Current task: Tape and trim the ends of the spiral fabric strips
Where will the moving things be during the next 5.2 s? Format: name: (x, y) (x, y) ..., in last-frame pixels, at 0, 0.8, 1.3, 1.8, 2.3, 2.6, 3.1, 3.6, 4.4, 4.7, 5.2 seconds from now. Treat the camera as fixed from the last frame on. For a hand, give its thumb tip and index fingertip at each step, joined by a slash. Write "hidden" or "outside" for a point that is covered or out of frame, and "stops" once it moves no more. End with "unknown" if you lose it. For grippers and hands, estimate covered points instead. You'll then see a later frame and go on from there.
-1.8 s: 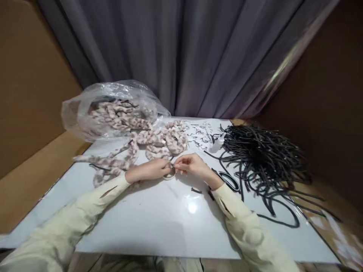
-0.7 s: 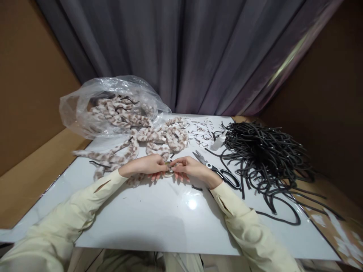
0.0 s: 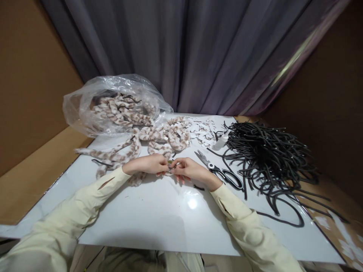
fuzzy white and brown spiral fabric strip: (149, 172) (148, 171) (148, 173) (147, 172) (147, 173) (148, 173) (148, 172) (156, 162) (162, 156) (160, 157) (160, 159)
left hand: (168, 169)/(161, 175) (166, 168)/(160, 176) (167, 173)/(161, 180) (166, 169)/(159, 176) (167, 172)/(160, 179) (167, 174)/(160, 182) (178, 162)/(175, 174) (150, 151)/(165, 149) (178, 145)/(177, 146) (173, 140)/(174, 146) (174, 144)/(173, 148)
right hand: (170, 172)/(170, 170) (172, 167)/(174, 168) (171, 171)/(171, 172) (172, 168)/(173, 168) (170, 170)/(172, 172) (170, 171)/(172, 173) (170, 166)/(168, 164) (177, 158)/(174, 162) (203, 142)/(200, 142) (205, 142)/(201, 143) (204, 141)/(201, 140)

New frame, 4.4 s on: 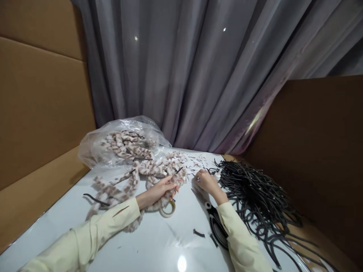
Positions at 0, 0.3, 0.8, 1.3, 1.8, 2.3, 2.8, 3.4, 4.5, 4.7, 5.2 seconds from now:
black-handled scissors: (213, 216) (213, 216) (213, 216) (213, 216) (213, 216) (213, 216) (213, 216) (213, 216) (209, 252) (208, 262) (194, 243)
fuzzy white and brown spiral fabric strip: (163, 193) (161, 195) (161, 197) (160, 197) (159, 198) (159, 199) (158, 199) (156, 202) (159, 208) stops
small metal clasp: hidden hidden hidden (194, 173) (191, 175) (183, 172) (178, 177) hidden (185, 187) stops
left hand: (179, 183)/(177, 183) (175, 177)/(174, 183) (176, 181)/(173, 184) (174, 178)/(171, 181) (175, 181)/(170, 182) (175, 182)/(173, 183) (175, 185)/(175, 186) (174, 188)/(169, 190) (179, 198)/(178, 201) (179, 196)/(176, 200) (180, 200)/(176, 206)
right hand: (199, 179)/(196, 179) (200, 179)/(196, 179) (199, 178)/(196, 176) (199, 176)/(193, 173) (191, 176)/(189, 177) (184, 174)/(182, 171) (180, 180)/(177, 178) (200, 186)/(201, 190) unknown

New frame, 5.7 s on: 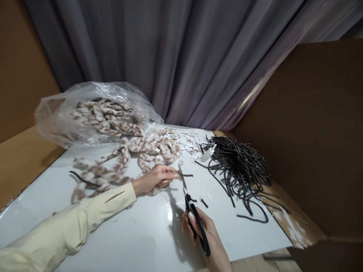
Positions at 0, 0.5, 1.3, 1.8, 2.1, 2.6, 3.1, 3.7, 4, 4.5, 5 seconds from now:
left hand: (178, 176)/(177, 180) (178, 175)/(174, 179) (178, 177)/(174, 179) (177, 178)/(172, 180) (177, 176)/(172, 177) (177, 177)/(172, 178) (177, 177)/(172, 178) (175, 174)/(169, 174) (176, 175)/(170, 175) stops
right hand: (188, 212)/(185, 220) (186, 209)/(181, 222) (185, 210)/(179, 226) (188, 209)/(176, 221) (185, 211)/(179, 225) (188, 208)/(175, 219) stops

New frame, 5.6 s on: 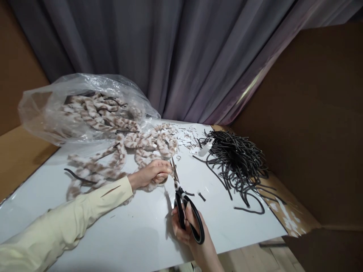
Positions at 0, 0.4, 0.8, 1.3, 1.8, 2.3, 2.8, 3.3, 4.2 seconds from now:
black-handled scissors: (182, 199) (182, 199) (181, 199) (182, 201) (182, 200) (184, 207) (184, 206) stops
right hand: (187, 202)/(173, 212) (187, 203)/(173, 214) (186, 205)/(172, 214) (185, 204)/(173, 214) (188, 205)/(174, 214) (187, 213)/(177, 224) (186, 211)/(177, 222) (187, 210)/(177, 220) (186, 208)/(175, 218)

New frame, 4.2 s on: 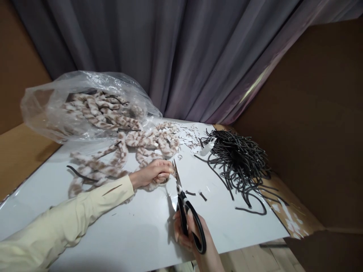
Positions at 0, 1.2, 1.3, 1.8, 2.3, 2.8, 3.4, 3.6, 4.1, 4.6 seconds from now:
black-handled scissors: (184, 203) (183, 202) (183, 202) (184, 201) (185, 201) (184, 199) (190, 198) (190, 198) (186, 197) (186, 196)
right hand: (187, 208)/(176, 217) (187, 207)/(175, 216) (186, 206)/(175, 216) (188, 206)/(176, 216) (189, 207)/(178, 217) (190, 205)/(177, 214) (198, 202)/(182, 211) (198, 203)/(182, 213) (193, 201)/(179, 213) (193, 201)/(180, 212)

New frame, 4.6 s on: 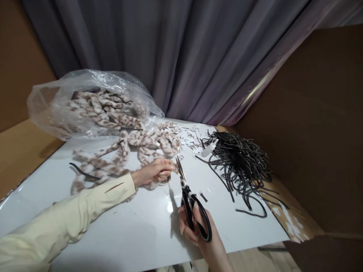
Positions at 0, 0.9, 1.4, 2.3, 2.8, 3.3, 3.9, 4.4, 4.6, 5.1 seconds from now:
black-handled scissors: (189, 196) (188, 198) (192, 202) (219, 188) (225, 185) (230, 186) stops
fuzzy white and brown spiral fabric strip: (155, 180) (155, 179) (155, 179) (155, 180) (155, 169) (158, 178) stops
left hand: (175, 169)/(170, 171) (176, 168)/(171, 170) (175, 166)/(170, 169) (174, 165)/(170, 168) (164, 153)/(164, 155) (174, 159)/(170, 160) (179, 163)/(176, 165) (178, 161)/(174, 165) (176, 160)/(173, 163) (177, 161)/(173, 160)
right hand: (195, 202)/(182, 212) (195, 202)/(180, 213) (198, 204)/(182, 217) (220, 194)/(221, 194) (228, 185)/(228, 189) (182, 156)/(181, 154) (180, 157)/(182, 156) (178, 158)/(179, 153) (180, 158)/(178, 155) (178, 161)/(178, 155)

